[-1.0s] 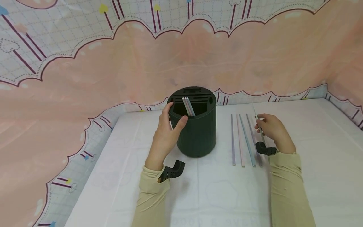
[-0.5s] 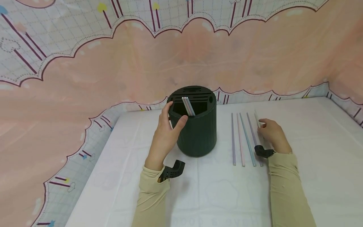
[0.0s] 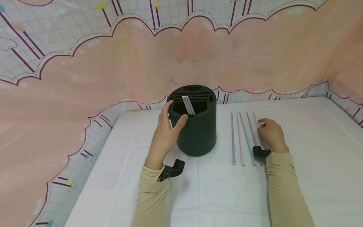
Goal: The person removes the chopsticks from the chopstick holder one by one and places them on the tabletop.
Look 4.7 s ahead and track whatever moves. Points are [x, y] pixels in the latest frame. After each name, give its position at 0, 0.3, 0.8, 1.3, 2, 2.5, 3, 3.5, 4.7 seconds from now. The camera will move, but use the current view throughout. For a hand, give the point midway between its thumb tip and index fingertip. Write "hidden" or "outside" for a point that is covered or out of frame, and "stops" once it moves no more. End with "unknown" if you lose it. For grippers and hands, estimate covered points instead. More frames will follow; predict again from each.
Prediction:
light blue chopstick: [191, 105] [191, 105] [191, 105] [191, 105] [191, 105] [195, 102] [216, 100] [233, 94] [252, 105]
right hand: [256, 125] [255, 120] [239, 97] [209, 103] [190, 110] [193, 109] [207, 102] [229, 91] [254, 88]

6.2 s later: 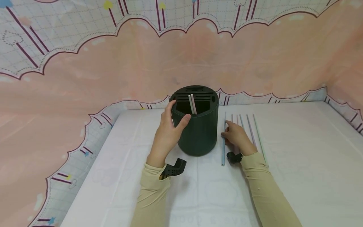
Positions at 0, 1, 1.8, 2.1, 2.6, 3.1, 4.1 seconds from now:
pink chopstick: [194, 104] [194, 104] [194, 104] [194, 104] [197, 105] [207, 102] [286, 86]
right hand: [219, 128] [223, 101] [194, 114] [193, 117] [195, 114] [199, 110] [280, 82]

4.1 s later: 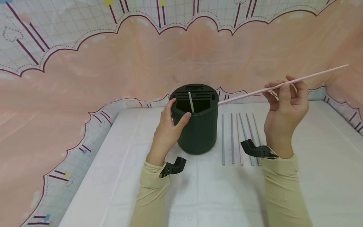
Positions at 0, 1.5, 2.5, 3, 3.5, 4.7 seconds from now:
pink chopstick: [283, 84] [268, 136] stops
pale green chopstick: [191, 103] [191, 103] [191, 103] [191, 103] [191, 103] [212, 98]
right hand: [279, 80] [262, 123] [253, 100] [222, 95] [194, 109] [203, 105]

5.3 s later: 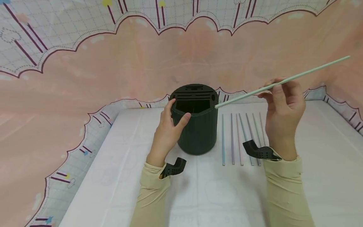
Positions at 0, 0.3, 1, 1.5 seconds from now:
pale green chopstick: [282, 82] [290, 86] [276, 115] [273, 129]
right hand: [269, 83] [282, 84] [272, 109] [268, 121]

